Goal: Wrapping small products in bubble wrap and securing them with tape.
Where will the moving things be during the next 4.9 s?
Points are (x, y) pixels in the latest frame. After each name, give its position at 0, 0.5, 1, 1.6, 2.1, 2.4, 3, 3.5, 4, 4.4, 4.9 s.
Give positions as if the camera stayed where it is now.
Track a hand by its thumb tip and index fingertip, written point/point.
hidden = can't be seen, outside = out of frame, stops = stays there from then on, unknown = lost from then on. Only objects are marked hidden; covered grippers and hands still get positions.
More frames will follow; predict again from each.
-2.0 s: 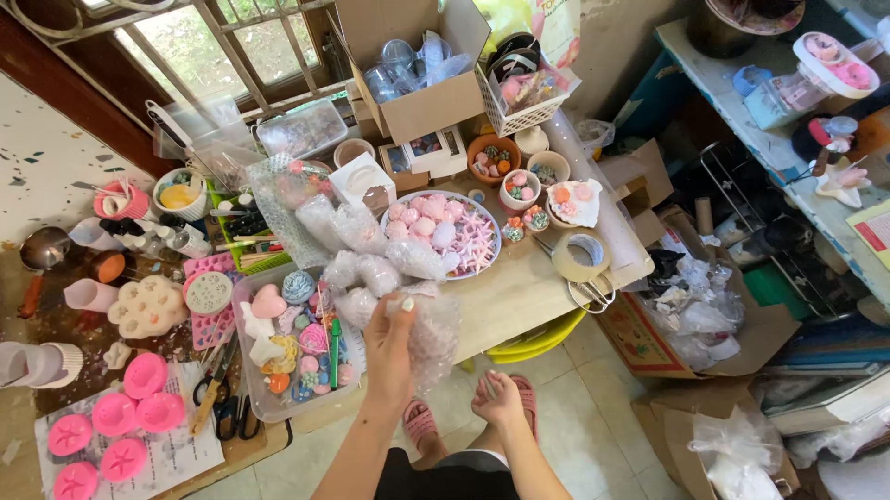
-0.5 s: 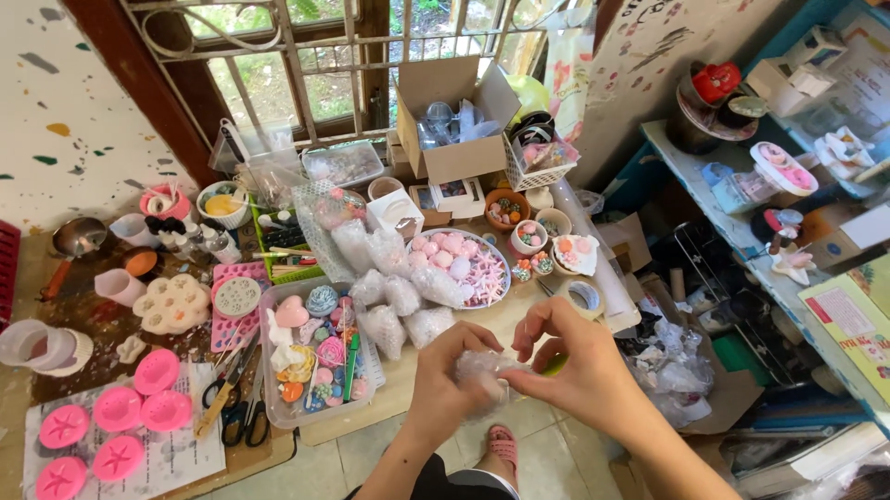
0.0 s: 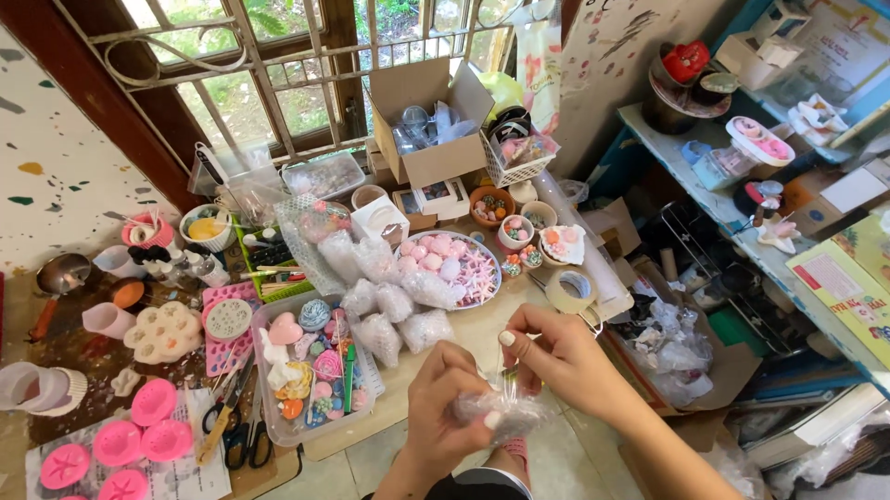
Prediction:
bubble-wrapped bundle: (498, 412) (512, 419) (495, 420) (499, 375) (441, 367) (433, 362) (407, 380) (421, 378) (438, 372) (462, 374) (481, 407)
left hand: (499, 420)/(485, 395) (509, 425)/(487, 417) (492, 458)/(521, 481) (516, 408)/(482, 341) (425, 344)/(430, 322) (415, 344)/(421, 322) (387, 350)/(393, 322) (400, 345)/(406, 328) (395, 335)/(423, 332) (400, 346)/(451, 332) (480, 404)/(470, 367)
right hand: (507, 337)/(512, 350) (491, 377)/(497, 377) (512, 433)/(491, 414) (472, 400)/(539, 361) (590, 332)/(592, 318) (545, 383)/(536, 386) (540, 372)/(514, 371) (540, 372)/(537, 371) (524, 324)/(532, 317) (525, 384)/(552, 345) (514, 319)/(525, 315)

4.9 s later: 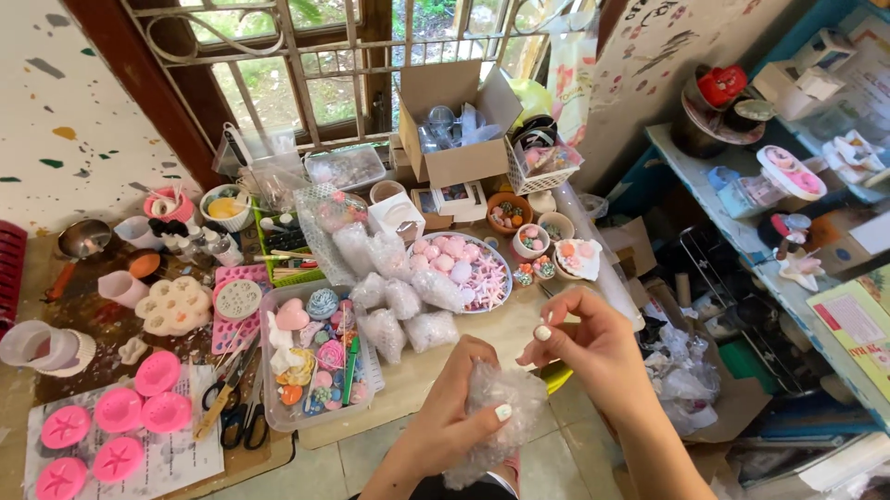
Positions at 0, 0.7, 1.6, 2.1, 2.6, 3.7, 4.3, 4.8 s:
bubble-wrapped bundle: (498, 414) (510, 423) (381, 338) (336, 302) (332, 319) stops
bubble wrap sheet: (320, 232) (320, 232) (320, 232) (320, 232) (310, 214) (441, 328) (507, 310) (507, 328)
left hand: (503, 411)/(493, 373) (516, 435)/(484, 389) (355, 317)/(365, 321) (355, 281)/(322, 262) (286, 219)/(290, 226) (317, 262)/(379, 255) (365, 335)/(433, 312) (395, 332)/(377, 297)
right hand: (543, 329)/(555, 326) (521, 367)/(527, 360) (484, 388)/(482, 390) unknown

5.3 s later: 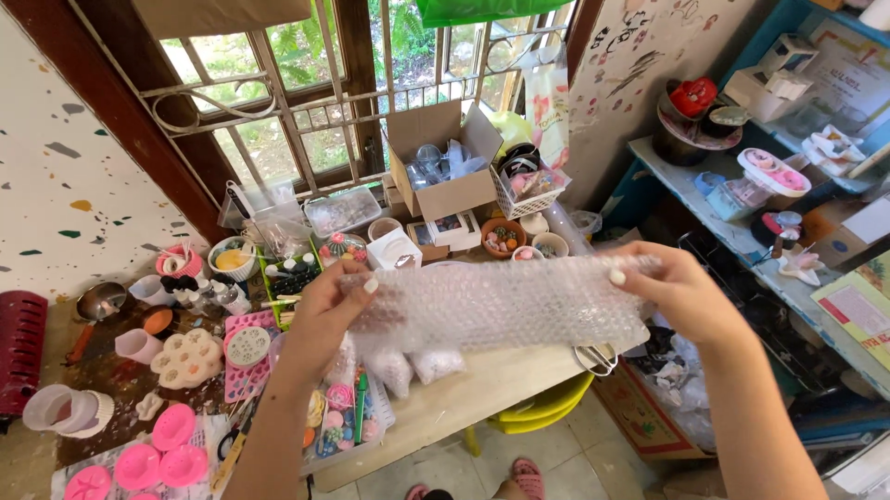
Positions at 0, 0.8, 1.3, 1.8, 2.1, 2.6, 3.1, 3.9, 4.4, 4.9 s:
bubble wrap sheet: (494, 306) (463, 402) (370, 317) (398, 314) (438, 297) (493, 299) (521, 309) (531, 332) (515, 318) (524, 344)
small terracotta succulent pot: hidden hidden hidden hidden (523, 297) (546, 286) (520, 323) (537, 321) (525, 341) (530, 333)
left hand: (375, 293)/(370, 288) (397, 297)/(446, 326) (352, 367)/(353, 325) (381, 399)/(378, 362) (422, 336)/(415, 300) (474, 325)/(471, 283) (501, 335)/(498, 292) (494, 331)/(512, 310) (496, 339)/(505, 315) (512, 337)/(517, 313)
right hand: (613, 282)/(613, 280) (542, 308)/(536, 295) (518, 312)/(527, 287) (518, 307)/(516, 284) (530, 300)/(534, 276) (562, 292)/(547, 249) (529, 343)/(524, 284) (542, 344)/(540, 284) (535, 362)/(531, 304) (539, 355)/(539, 296)

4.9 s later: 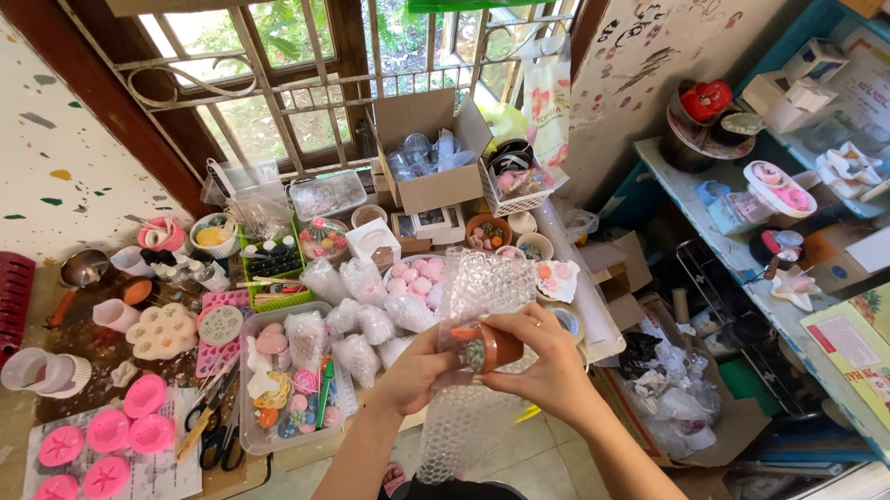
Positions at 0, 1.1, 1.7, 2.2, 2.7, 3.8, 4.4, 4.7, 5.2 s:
bubble wrap sheet: (477, 361) (477, 347) (479, 359) (489, 356) (476, 380) (483, 374) (506, 381) (505, 387) (500, 391)
small terracotta succulent pot: (488, 347) (492, 352) (495, 353) (489, 372) (481, 355) (479, 347) (517, 350) (528, 346) (535, 350)
left hand: (466, 352)/(477, 326) (455, 354)/(476, 326) (465, 373)/(480, 327) (480, 409)/(489, 341) (478, 384)/(479, 343) (482, 380)/(490, 331) (500, 372)/(487, 309) (492, 400)/(476, 325) (473, 399)/(493, 347)
right hand: (483, 380)/(488, 319) (490, 386)/(487, 324) (489, 385)/(492, 325) (540, 300)/(537, 242) (511, 327)/(506, 315) (513, 397)/(505, 371) (520, 377)/(520, 338) (539, 347)/(536, 325) (544, 350)/(542, 331)

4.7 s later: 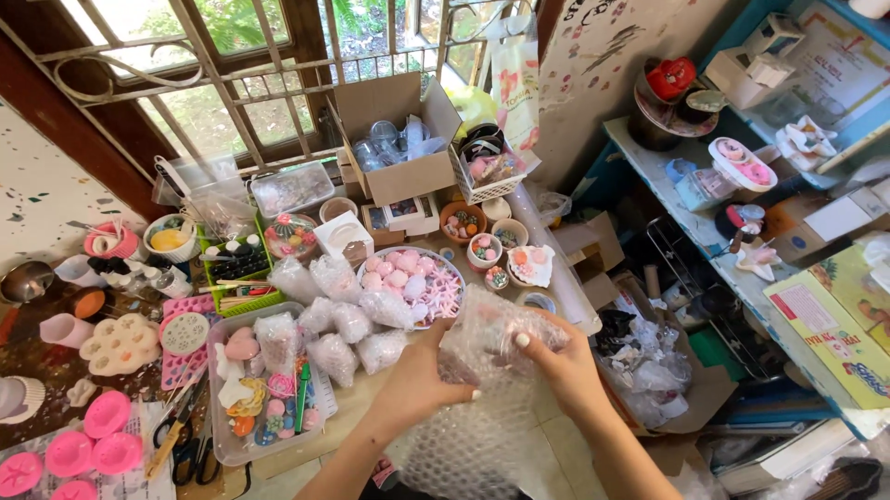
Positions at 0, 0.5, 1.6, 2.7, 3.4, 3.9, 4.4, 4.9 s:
bubble wrap sheet: (487, 382) (482, 386) (495, 396) (520, 377) (509, 374) (517, 366) (507, 361) (476, 354)
small terracotta succulent pot: (508, 339) (515, 343) (513, 372) (530, 368) (511, 374) (517, 366) hidden hidden
left hand: (474, 396)/(455, 320) (455, 397)/(473, 342) (489, 406)/(497, 332) (496, 402)/(493, 332) (494, 386)/(501, 361) (504, 395)/(500, 343) (476, 379)/(513, 338) (453, 392)/(482, 351)
right hand: (519, 340)/(515, 317) (524, 343)/(522, 322) (523, 410)/(533, 373) (529, 400)/(542, 345) (520, 410)/(515, 375) (528, 387)/(534, 342) (543, 359)/(530, 356) (507, 344)/(492, 350)

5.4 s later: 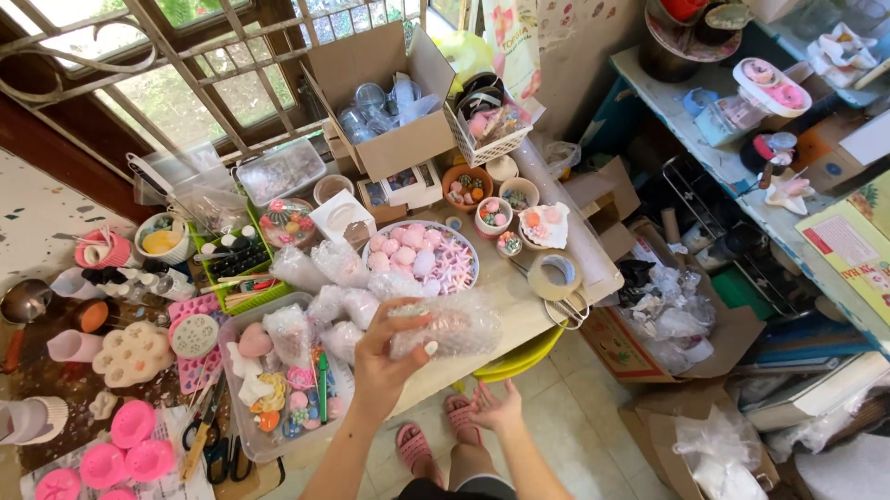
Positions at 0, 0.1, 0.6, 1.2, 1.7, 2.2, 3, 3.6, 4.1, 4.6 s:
bubble wrap sheet: (445, 328) (443, 325) (436, 321) (512, 350) (559, 366) (580, 381) (578, 430) (511, 374) (423, 376) (304, 401)
left hand: (435, 351)/(429, 325) (428, 349)/(423, 321) (422, 349)/(412, 321) (485, 356)/(480, 335) (535, 361)/(530, 344) (545, 369)/(539, 371) (571, 451)/(568, 386) (504, 424)/(497, 327) (426, 411)/(427, 359) (300, 407)/(314, 372)
right hand: (505, 378)/(478, 383) (508, 376)/(479, 376) (502, 360)/(501, 360) (563, 445)/(583, 417) (586, 380)/(609, 336) (611, 332)/(618, 326) (609, 350)/(608, 315) (535, 419)/(526, 326) (437, 390)/(437, 296) (481, 393)/(477, 398)

